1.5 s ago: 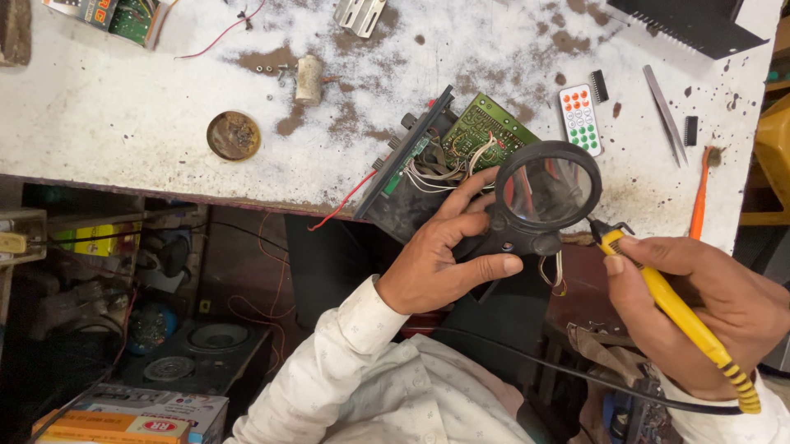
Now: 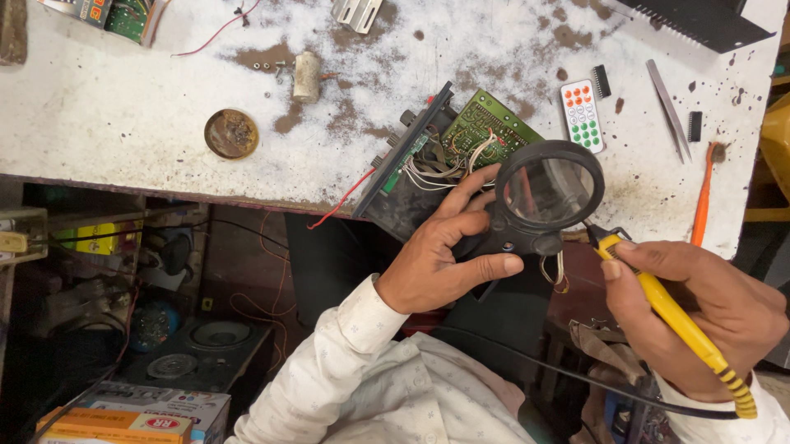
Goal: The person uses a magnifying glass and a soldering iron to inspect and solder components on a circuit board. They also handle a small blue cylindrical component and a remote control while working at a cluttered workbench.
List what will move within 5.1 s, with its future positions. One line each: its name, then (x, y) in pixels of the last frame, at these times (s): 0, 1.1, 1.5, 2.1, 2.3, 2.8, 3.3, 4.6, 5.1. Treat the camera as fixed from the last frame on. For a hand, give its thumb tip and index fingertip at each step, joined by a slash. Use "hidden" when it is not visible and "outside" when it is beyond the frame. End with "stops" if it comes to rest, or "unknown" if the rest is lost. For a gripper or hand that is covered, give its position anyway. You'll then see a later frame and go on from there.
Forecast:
black magnifying glass: (531, 218) (529, 223) (527, 220) (520, 212) (514, 203) (500, 206) (503, 223) (512, 229) (515, 228)
yellow soldering iron: (663, 303) (664, 311) (666, 311) (658, 301) (668, 297) (625, 280) (664, 314) (629, 307) (631, 307)
left hand: (514, 270)/(508, 249) (512, 274)/(511, 249) (510, 273)/(510, 245) (504, 266)/(505, 237) (496, 257)/(500, 227) (481, 259)/(488, 225) (488, 270)/(491, 242) (496, 273)/(493, 251) (499, 272)/(499, 247)
right hand: (619, 261)/(635, 244) (618, 263)/(635, 248) (617, 262)/(635, 248) (612, 253)/(629, 237) (622, 247)/(636, 240) (649, 286)/(632, 289) (663, 304)/(662, 290) (589, 261)/(600, 257) (592, 259)/(602, 255)

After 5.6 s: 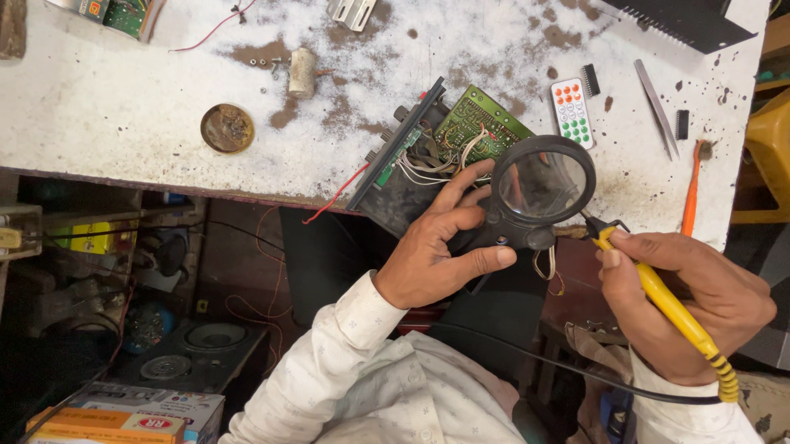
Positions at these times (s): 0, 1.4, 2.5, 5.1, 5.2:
black magnifying glass: (525, 213) (514, 209) outside outside outside
yellow soldering iron: (658, 296) (628, 286) (82, 67) outside outside
left hand: (508, 261)/(504, 239) (508, 257)/(513, 217) (16, 220)/(32, 220) outside (112, 1)/outside
right hand: (614, 243)/(626, 240) (648, 286)/(631, 284) outside (496, 73)/(500, 66) (497, 71)/(500, 64)

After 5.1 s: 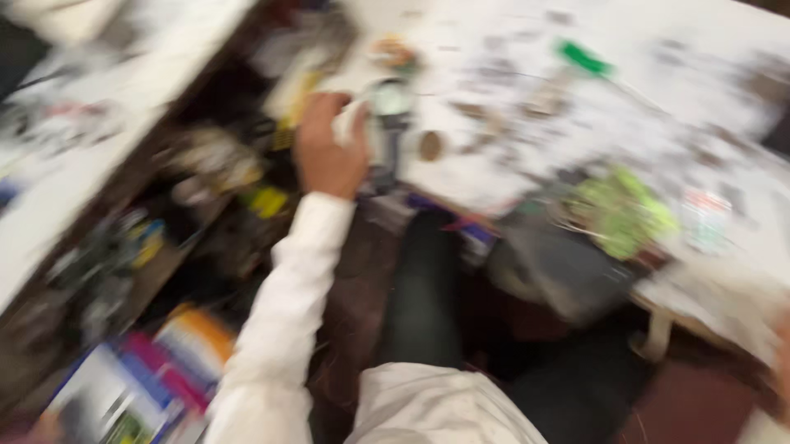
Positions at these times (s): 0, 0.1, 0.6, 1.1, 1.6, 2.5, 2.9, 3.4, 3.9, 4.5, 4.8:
green and brown circuit board: (620, 210) (620, 210) (620, 210) (627, 213) (614, 230) (569, 231) (570, 233) (570, 233) (572, 231) stops
small black IC chip: outside outside outside (781, 190) (752, 228) (625, 242) (622, 244) (621, 244) (617, 241) (613, 235) (618, 233)
left hand: (363, 108)/(350, 102) (410, 139)/(406, 134) (588, 234)/(609, 208) (615, 203)/(632, 172) (581, 235)/(616, 211) (559, 259)/(551, 245) (555, 257)/(549, 239) (557, 257)/(550, 238) (558, 256)/(552, 233) (555, 256)/(550, 231) (560, 250)/(554, 230)
right hand: (773, 316)/(778, 310) (785, 320)/outside (764, 251)/(767, 246) (721, 182)/(733, 190) (694, 240)/(699, 229) (601, 262)/(605, 250) (597, 264)/(598, 250) (595, 263)/(596, 250) (593, 261)/(591, 246) (587, 256)/(586, 243) (595, 257)/(596, 242)

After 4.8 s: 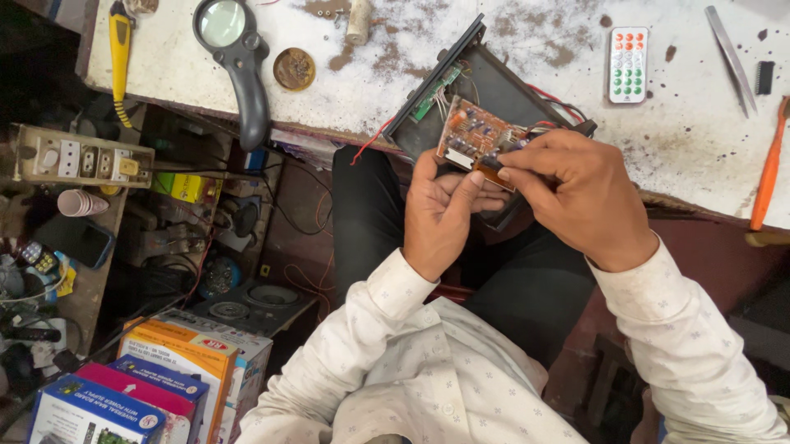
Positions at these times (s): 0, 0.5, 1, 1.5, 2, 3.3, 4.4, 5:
green and brown circuit board: (481, 141) (498, 125) (510, 104) (509, 109) (519, 97) (527, 84) (545, 54) (545, 54)
small black IC chip: (491, 162) (525, 129) hidden hidden hidden hidden hidden hidden
left hand: (475, 174)/(465, 150) (502, 144)/(491, 135) (514, 117)/(521, 58) (506, 98)/(511, 66) (509, 84)/(516, 38) (487, 36)/(519, 4) (376, 212)/(370, 202) (352, 165)/(363, 155)
right hand: (510, 173)/(508, 155) (537, 162)/(545, 124) (561, 118)/(554, 90) (545, 120)/(545, 91) (549, 102)/(548, 75) (582, 65)/(581, 55) (376, 173)/(380, 136) (309, 156)/(308, 135)

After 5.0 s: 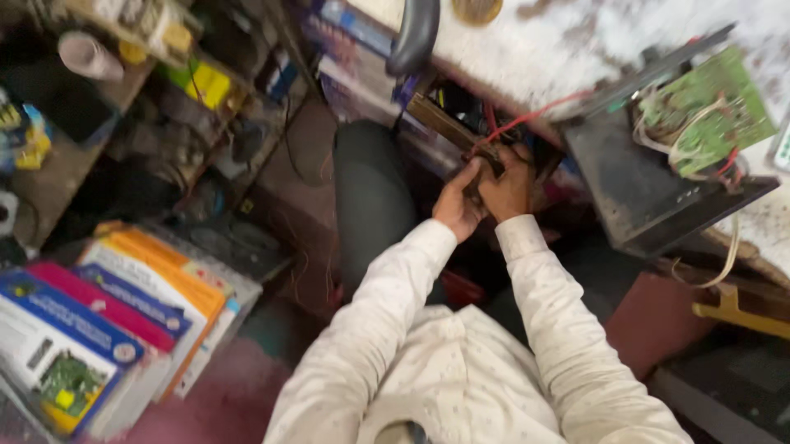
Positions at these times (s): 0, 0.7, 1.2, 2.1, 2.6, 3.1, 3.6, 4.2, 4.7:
wooden tool drawer: (463, 121) (470, 152) (480, 174) (473, 179) (467, 175) (462, 184) (461, 205) (458, 204) (459, 152)
left hand: (479, 155)/(485, 147) (468, 186)/(470, 191) (459, 217)/(462, 216) (463, 239)/(461, 228) (456, 246)/(456, 232) (450, 238)/(448, 235) (451, 251)/(450, 243) (443, 256)/(448, 247) (479, 164)/(483, 153)
right hand: (466, 134)/(474, 110) (460, 225)/(464, 187) (512, 258)/(504, 248) (515, 246)/(511, 238) (501, 256)/(497, 245) (490, 271)/(488, 259) (501, 291)/(501, 279) (493, 265)/(521, 231) (619, 390)/(624, 382)

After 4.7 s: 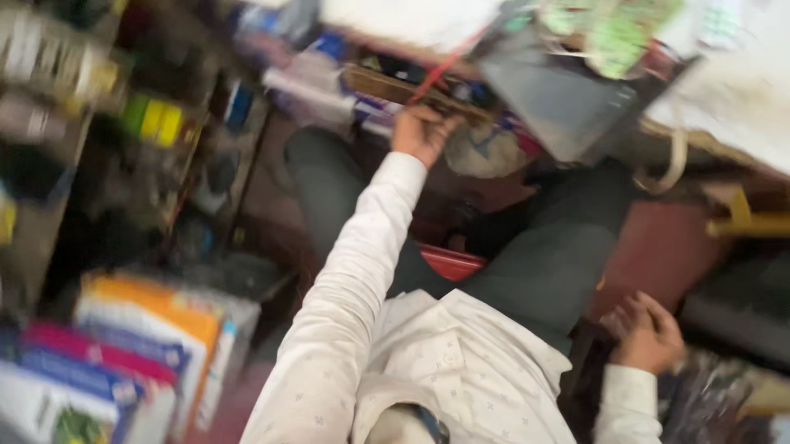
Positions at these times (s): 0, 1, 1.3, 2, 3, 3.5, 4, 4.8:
navy blue bag: hidden outside outside outside outside outside outside (704, 320)
clear plastic box of components: hidden (781, 408) (781, 408) (781, 408) (784, 400) (737, 382) (735, 385) (731, 388)
left hand: (440, 97)/(441, 84) (473, 137)/(479, 130) (467, 141)/(476, 134) (576, 259)/(604, 254) (700, 395)/(687, 386) (671, 398)/(657, 386) (779, 327)/(748, 333) (686, 293)/(692, 265)
right hand: (642, 290)/(645, 281) outside unknown

